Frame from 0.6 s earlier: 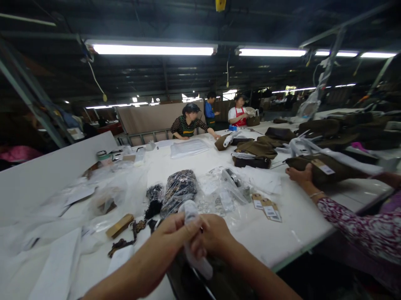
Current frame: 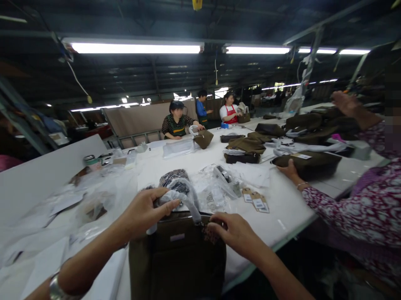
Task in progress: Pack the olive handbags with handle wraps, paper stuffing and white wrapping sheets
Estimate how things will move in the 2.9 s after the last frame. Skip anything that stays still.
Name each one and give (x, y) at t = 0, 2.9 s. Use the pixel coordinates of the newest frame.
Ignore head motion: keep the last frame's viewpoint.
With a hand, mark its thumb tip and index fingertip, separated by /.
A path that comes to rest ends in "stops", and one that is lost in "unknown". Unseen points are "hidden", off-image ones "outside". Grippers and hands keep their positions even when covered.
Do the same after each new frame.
olive handbag with wrapped handles: (178, 254) (173, 264)
right hand: (210, 223)/(210, 224) (195, 244)/(180, 234)

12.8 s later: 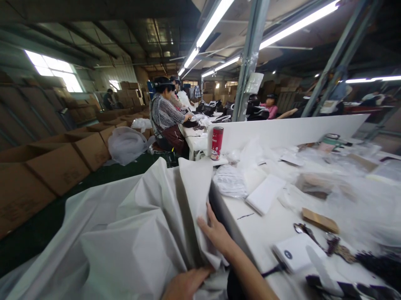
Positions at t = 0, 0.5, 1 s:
white stuffing paper: (188, 225) (197, 232) (208, 240)
right hand: (199, 220)/(208, 203) (211, 238)/(202, 225) (217, 230)/(221, 215)

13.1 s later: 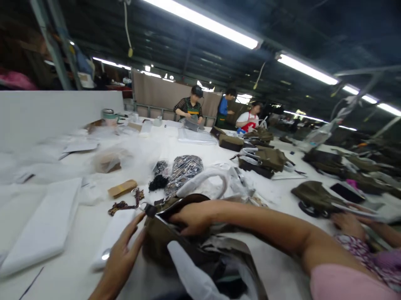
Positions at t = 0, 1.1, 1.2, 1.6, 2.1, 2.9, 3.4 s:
olive handbag with wrapped handles: (185, 250) (223, 225) (223, 225) (223, 225) (216, 239) (214, 218) (237, 227)
white stuffing paper: (235, 258) (262, 242) (264, 243) (242, 201) (205, 219) (201, 226) (214, 235)
left hand: (145, 227)/(146, 215) (257, 285)/(313, 252) (256, 258)/(312, 245) (245, 204)/(271, 181) (198, 232)/(240, 221) (210, 215)/(213, 216) (229, 230)/(233, 223)
right hand: (178, 242)/(168, 230) (309, 255)/(276, 234) (315, 254)/(275, 236) (290, 238)/(274, 227) (228, 235)/(226, 230) (246, 233)/(240, 233) (259, 228)/(255, 221)

